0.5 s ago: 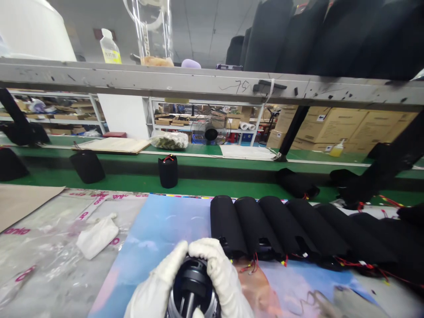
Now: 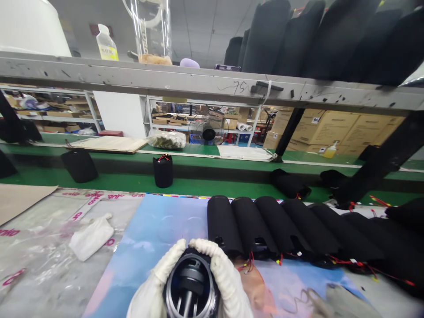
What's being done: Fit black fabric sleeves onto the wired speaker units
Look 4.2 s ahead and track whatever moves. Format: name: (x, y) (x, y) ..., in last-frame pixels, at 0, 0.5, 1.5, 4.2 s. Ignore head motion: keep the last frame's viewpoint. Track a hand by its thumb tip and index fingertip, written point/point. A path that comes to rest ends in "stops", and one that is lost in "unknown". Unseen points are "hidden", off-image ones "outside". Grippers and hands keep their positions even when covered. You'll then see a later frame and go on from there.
black fabric-sleeved speaker unit: (191, 286) (191, 285) (184, 266) (192, 269)
left hand: (174, 280)/(179, 252) (173, 277)/(178, 249) (152, 260)/(152, 235) unknown
right hand: (214, 260)/(198, 247) (198, 297)/(194, 252) (204, 297)/(212, 239) (217, 287)/(210, 302)

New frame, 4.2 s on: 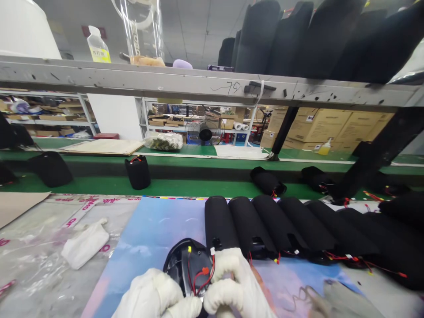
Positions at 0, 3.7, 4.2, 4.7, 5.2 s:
black fabric-sleeved speaker unit: (188, 272) (187, 245) (177, 208) (169, 174) (169, 174)
black fabric-sleeved speaker unit: (220, 225) (220, 225) (209, 227) (209, 273) (206, 269)
right hand: (213, 289)/(206, 306) (228, 225)/(234, 214) (205, 233)/(216, 205) (234, 260)/(214, 237) (237, 258)/(214, 234)

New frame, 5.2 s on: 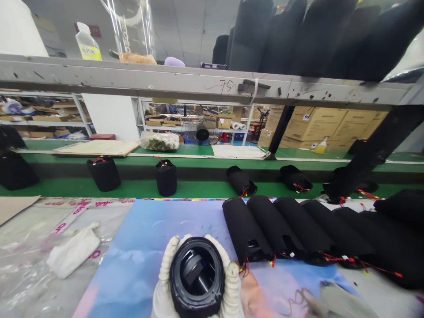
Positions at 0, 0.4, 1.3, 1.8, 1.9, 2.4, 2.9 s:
black fabric-sleeved speaker unit: (197, 277) (199, 279) (203, 278) (203, 284) (205, 284) (201, 282) (205, 261)
left hand: (197, 263)/(202, 242) (199, 284)/(183, 239) (181, 268)/(192, 243) (194, 283)/(194, 245) (181, 266)/(186, 238) (178, 264)/(183, 236) (172, 279)/(160, 235)
right hand: (230, 264)/(208, 238) (231, 251)/(207, 236) (223, 246)/(207, 242) (214, 292)/(206, 253) (226, 276)/(208, 242) (227, 250)/(205, 241) (215, 292)/(232, 228)

